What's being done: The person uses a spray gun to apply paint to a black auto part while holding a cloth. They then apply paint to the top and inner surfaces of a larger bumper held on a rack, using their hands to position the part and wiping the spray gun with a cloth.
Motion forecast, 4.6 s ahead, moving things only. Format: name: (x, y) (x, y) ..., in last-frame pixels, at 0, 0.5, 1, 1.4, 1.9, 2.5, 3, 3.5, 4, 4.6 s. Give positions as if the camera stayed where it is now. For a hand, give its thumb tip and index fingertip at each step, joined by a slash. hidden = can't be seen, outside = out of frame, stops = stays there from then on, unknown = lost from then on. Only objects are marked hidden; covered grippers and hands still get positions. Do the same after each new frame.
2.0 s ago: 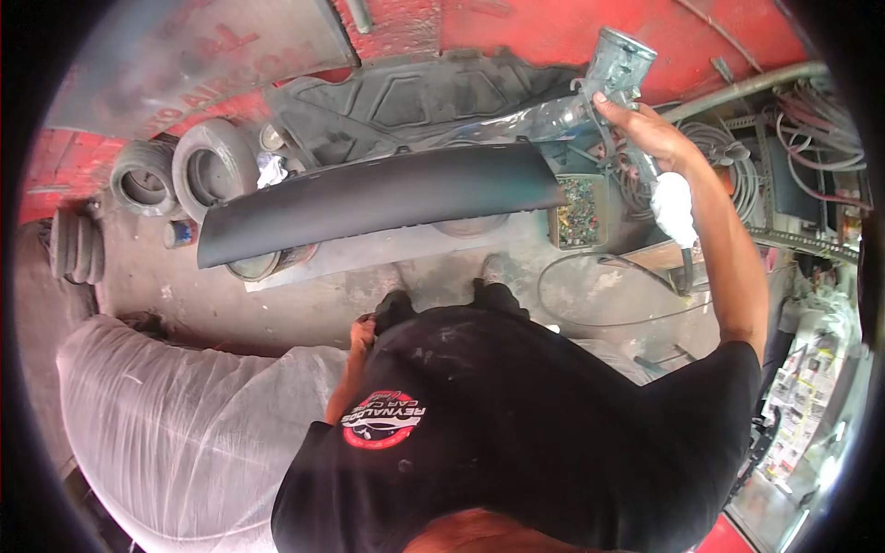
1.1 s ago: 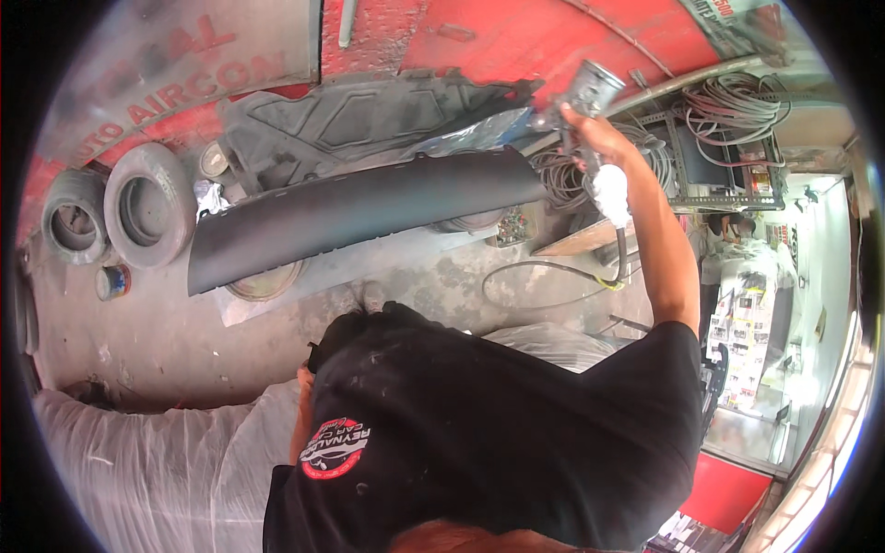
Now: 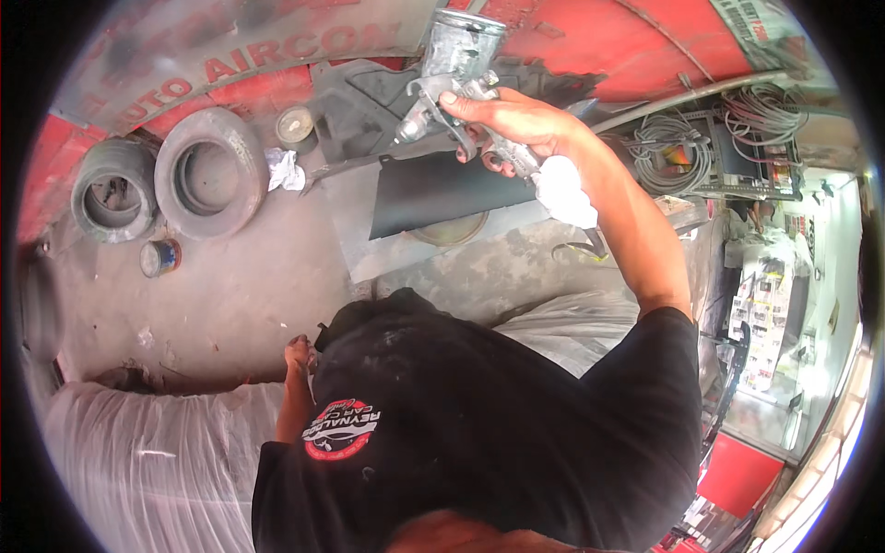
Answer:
metal spray gun with white rag: (454, 86) (437, 96) (355, 294) (326, 271) (330, 401) (343, 456) (372, 492) (359, 482) (358, 472) (365, 470)
air hose with yellow tape: (588, 250) (521, 288) (442, 330) (378, 362) (377, 348) (375, 325) (371, 337) (352, 323) (343, 323) (288, 338)
left hand: (302, 331)/(309, 336) (266, 295)/(270, 296) (203, 234)/(204, 240) (237, 221)/(237, 225) (231, 224)/(226, 227) (446, 311)/(432, 327) (448, 330)/(427, 340) (432, 317)/(413, 326) (431, 318)/(413, 326) (365, 391)/(363, 389)
right hand: (443, 93)/(454, 127) (410, 112)/(439, 135) (304, 271)/(322, 276) (287, 257)/(312, 253) (289, 369)/(319, 378) (306, 414)/(308, 394) (342, 479)/(349, 442) (324, 463)/(308, 429) (322, 454)/(317, 416) (332, 452)/(316, 414)

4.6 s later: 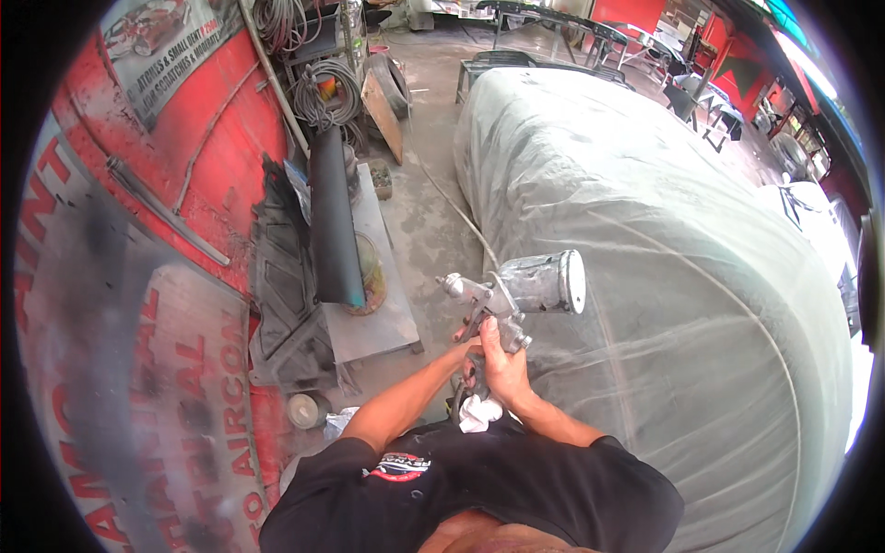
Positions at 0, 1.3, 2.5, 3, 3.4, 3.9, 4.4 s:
metal spray gun with white rag: (506, 293) (498, 282) (548, 250) (542, 225) (525, 181) (453, 259) (405, 364)
air hose with yellow tape: (458, 394) (434, 411) (468, 408) (467, 393) (471, 378) (434, 444) (469, 453)
left hand: (503, 328)/(502, 330) (410, 437)/(416, 425) (402, 450)/(405, 452) (390, 451)/(389, 456) (364, 456)/(368, 466) (355, 528)/(367, 531) outside
right hand: (485, 315)/(465, 333) (486, 298)/(457, 306) (532, 263)/(513, 275) (525, 233)/(507, 248) (511, 188)/(497, 212) (438, 264)/(429, 285) (398, 382)/(387, 373)

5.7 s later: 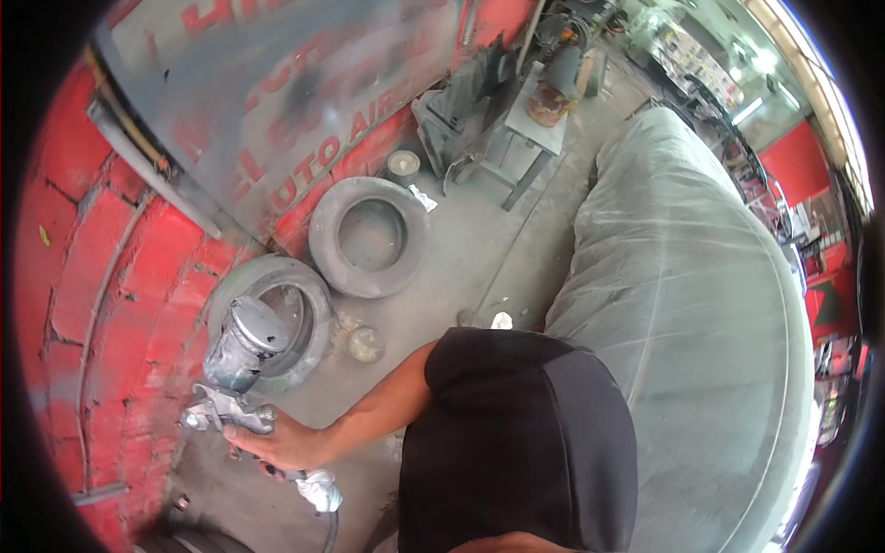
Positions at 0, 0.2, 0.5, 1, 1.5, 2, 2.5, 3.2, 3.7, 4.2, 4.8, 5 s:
metal spray gun with white rag: (232, 380) (272, 328) (504, 219) (626, 174) (595, 133) (587, 125) (572, 103) (609, 131) (581, 106) (615, 109) (601, 76) (603, 67)
air hose with yellow tape: (346, 476) (317, 506) (364, 423) (506, 312) (486, 249) hidden hidden (523, 259) (515, 263) (558, 239) (595, 201) (583, 193)
right hand: (222, 422)/(238, 442) (260, 388)/(274, 401) (485, 249)/(475, 251) (611, 170)/(600, 185) (581, 126)/(580, 143) (573, 116)/(572, 130) (568, 103)/(567, 119) (594, 122)/(586, 140) (576, 103)/(568, 121) (603, 107)/(599, 122) (600, 80)/(595, 94) (596, 66)/(593, 82)

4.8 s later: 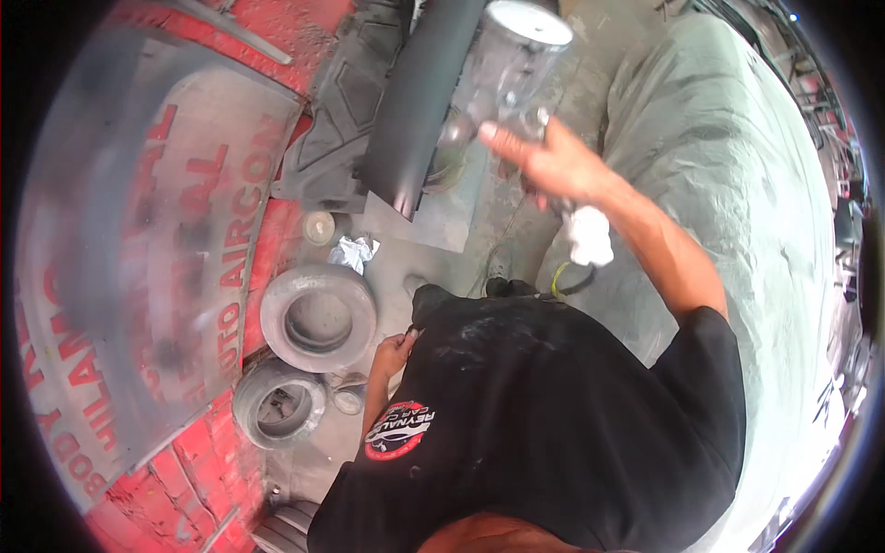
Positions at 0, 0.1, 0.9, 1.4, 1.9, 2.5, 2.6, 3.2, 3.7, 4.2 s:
metal spray gun with white rag: (506, 90) (528, 33) (445, 18) (371, 17) (328, 5) (308, 121) (325, 38) outside outside outside
air hose with yellow tape: (559, 281) (542, 262) (528, 235) (558, 212) (563, 223) (546, 339) (544, 275) (440, 246) (428, 71) (447, 72)
left hand: (413, 328)/(408, 348) (409, 343)/(408, 362) (417, 371)/(411, 384) (409, 356)/(404, 356) (361, 318)/(357, 317) (349, 305)/(343, 308) (347, 304)/(341, 307) (291, 312)/(304, 305) (278, 297)/(289, 291) (283, 299)/(293, 293)
right hand: (479, 141)/(496, 154) (485, 57)/(508, 85) (416, 36)/(461, 69) (351, 52)/(380, 59) (319, 44)/(357, 39) (297, 169)/(334, 158) (313, 82)/(350, 74) (337, 14)/(372, 14) outside outside

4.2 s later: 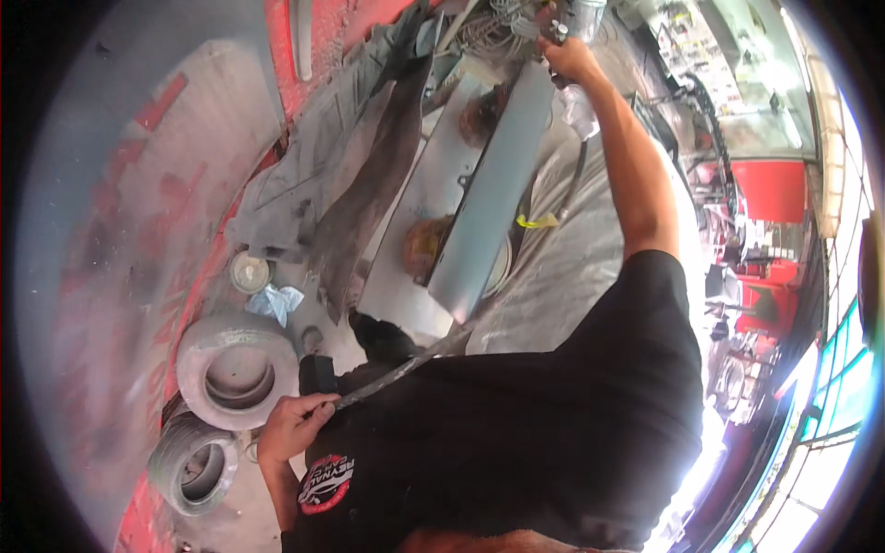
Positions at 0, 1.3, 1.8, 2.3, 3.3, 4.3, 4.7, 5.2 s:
metal spray gun with white rag: (560, 24) (602, 358) (594, 370) (580, 338) (653, 122) (622, 76) (602, 85) (606, 83)
air hose with yellow tape: (542, 228) (344, 418) (484, 394) (506, 364) (555, 240) (518, 207) (531, 225) (524, 223)
left hand: (330, 403)/(332, 393) (324, 490)/(322, 502) (352, 451)/(350, 455) (373, 416)/(370, 419) (427, 357)/(425, 354) (422, 352)/(407, 351) (424, 354)/(411, 355) (426, 354)/(413, 356)
right hand: (536, 41)/(554, 56) (608, 368)/(585, 344) (578, 384)/(565, 377) (582, 358)/(566, 359) (642, 129)/(627, 133) (603, 81)/(593, 91) (596, 95)/(582, 104) (596, 96)/(588, 115)

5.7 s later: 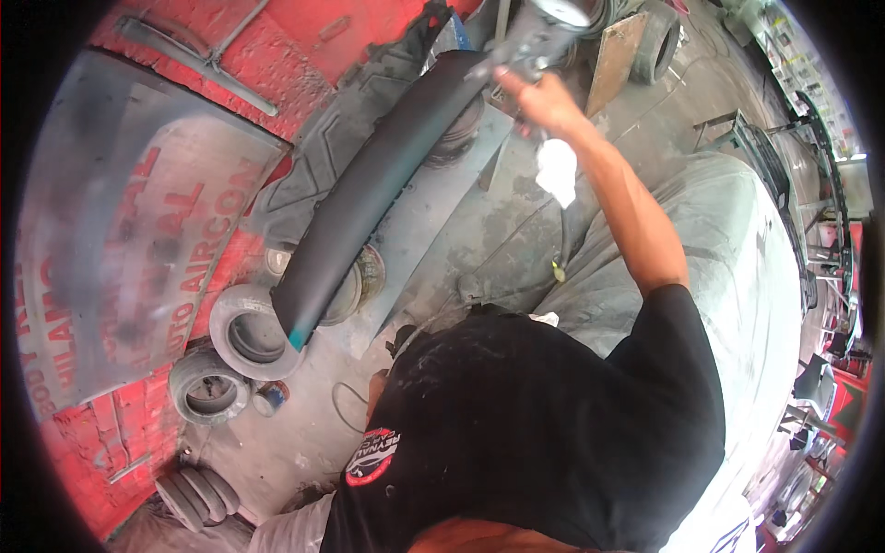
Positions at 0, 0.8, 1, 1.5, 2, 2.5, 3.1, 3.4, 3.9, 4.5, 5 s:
metal spray gun with white rag: (526, 53) (398, 129) (401, 120) (376, 174) (530, 164) (379, 308) (588, 152) (481, 236) (604, 107) (599, 19) outside
air hose with yellow tape: (557, 271) (472, 306) (472, 302) (477, 310) (459, 314) (413, 354) (478, 307) (449, 315) (516, 268) (567, 220) (568, 209)
left hand: (397, 372)/(390, 369) (400, 380)/(398, 374) (402, 382)/(401, 375) (402, 381)/(402, 372) (401, 383)/(401, 373) (403, 381)/(401, 371) (389, 371)/(388, 367) (387, 359)/(384, 357) (405, 347)/(400, 347) (467, 298)/(461, 293) (489, 294)/(481, 292)
right hand: (498, 70)/(505, 87) (379, 169)/(401, 176) (375, 164)/(404, 175) (363, 210)/(385, 210) (506, 191)/(511, 206) (394, 356)/(395, 324) (544, 166)/(540, 176) (481, 272)/(483, 282) (563, 123)/(561, 141) (585, 32)/(583, 48) (553, 2)/(553, 24)

